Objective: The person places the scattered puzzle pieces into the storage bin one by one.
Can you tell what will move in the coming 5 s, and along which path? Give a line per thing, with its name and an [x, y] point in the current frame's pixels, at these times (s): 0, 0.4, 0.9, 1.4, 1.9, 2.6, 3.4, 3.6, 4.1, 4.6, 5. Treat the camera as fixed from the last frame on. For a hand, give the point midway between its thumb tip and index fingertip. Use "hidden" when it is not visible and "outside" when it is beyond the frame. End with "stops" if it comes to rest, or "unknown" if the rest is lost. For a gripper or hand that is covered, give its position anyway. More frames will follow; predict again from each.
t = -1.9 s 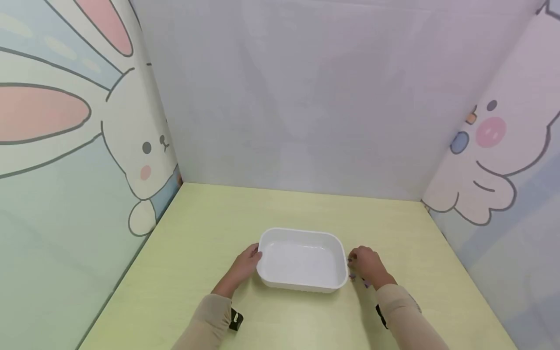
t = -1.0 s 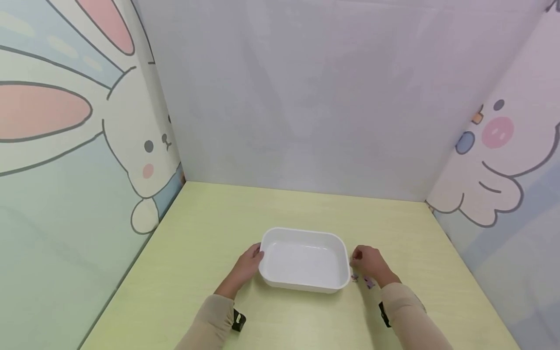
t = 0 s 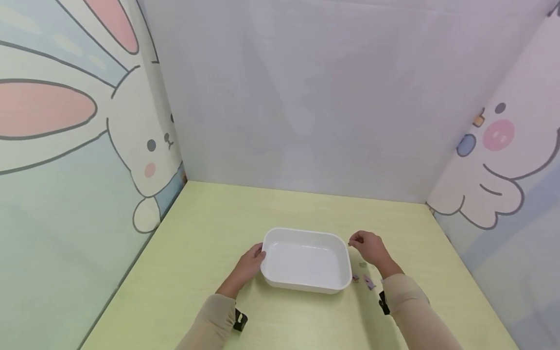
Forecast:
small purple puzzle piece: [349, 245] [343, 240] [328, 236] [312, 236] [297, 242] [284, 250] hidden hidden hidden [278, 251] [278, 250]
right hand: [353, 246] [347, 239] [331, 236] [313, 237] [297, 242] [283, 253] stops

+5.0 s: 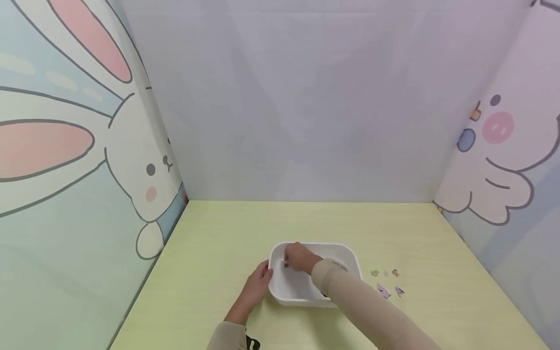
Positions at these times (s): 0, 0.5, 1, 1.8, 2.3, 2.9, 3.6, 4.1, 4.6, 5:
right hand: [286, 266] [286, 258] [292, 253] [318, 243] [348, 238] [364, 249] [372, 267] [374, 274] stops

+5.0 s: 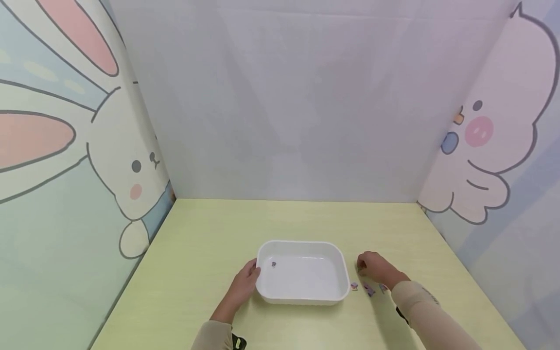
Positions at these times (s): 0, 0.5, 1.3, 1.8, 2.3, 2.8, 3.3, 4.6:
green puzzle piece: [360, 270] [360, 270] [358, 263] [354, 251] [342, 247] [326, 244] [308, 248] [289, 261]
right hand: [362, 276] [363, 277] [359, 266] [356, 255] [344, 249] [326, 248] [308, 253] [290, 263]

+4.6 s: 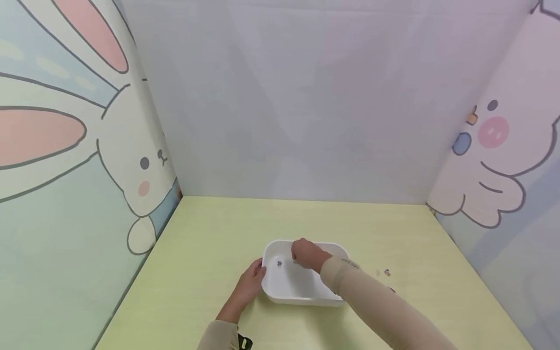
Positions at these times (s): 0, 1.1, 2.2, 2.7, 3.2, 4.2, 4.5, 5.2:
right hand: [296, 263] [293, 266] [294, 259] [301, 255] [318, 251] [367, 255] [372, 262] [377, 274]

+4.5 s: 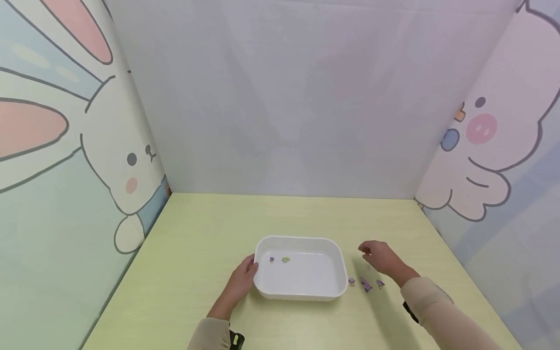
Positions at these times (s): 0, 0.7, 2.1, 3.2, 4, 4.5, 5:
pale pink puzzle piece: [368, 266] [368, 266] [366, 266] [363, 265] [354, 250] [347, 242] [330, 240]
right hand: [364, 257] [368, 269] [367, 271] [365, 270] [356, 250] [347, 243] [331, 241]

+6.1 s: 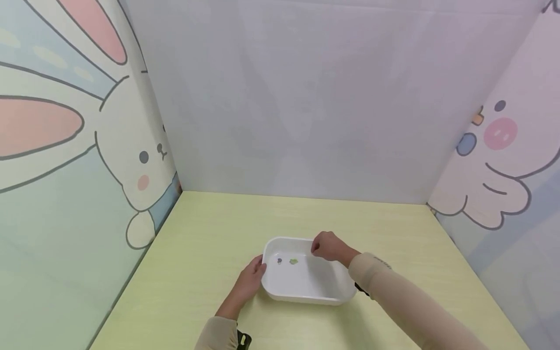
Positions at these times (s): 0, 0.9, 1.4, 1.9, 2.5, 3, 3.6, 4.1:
right hand: [314, 257] [310, 266] [311, 265] [311, 261] [308, 254] [321, 241] [349, 237] [369, 248]

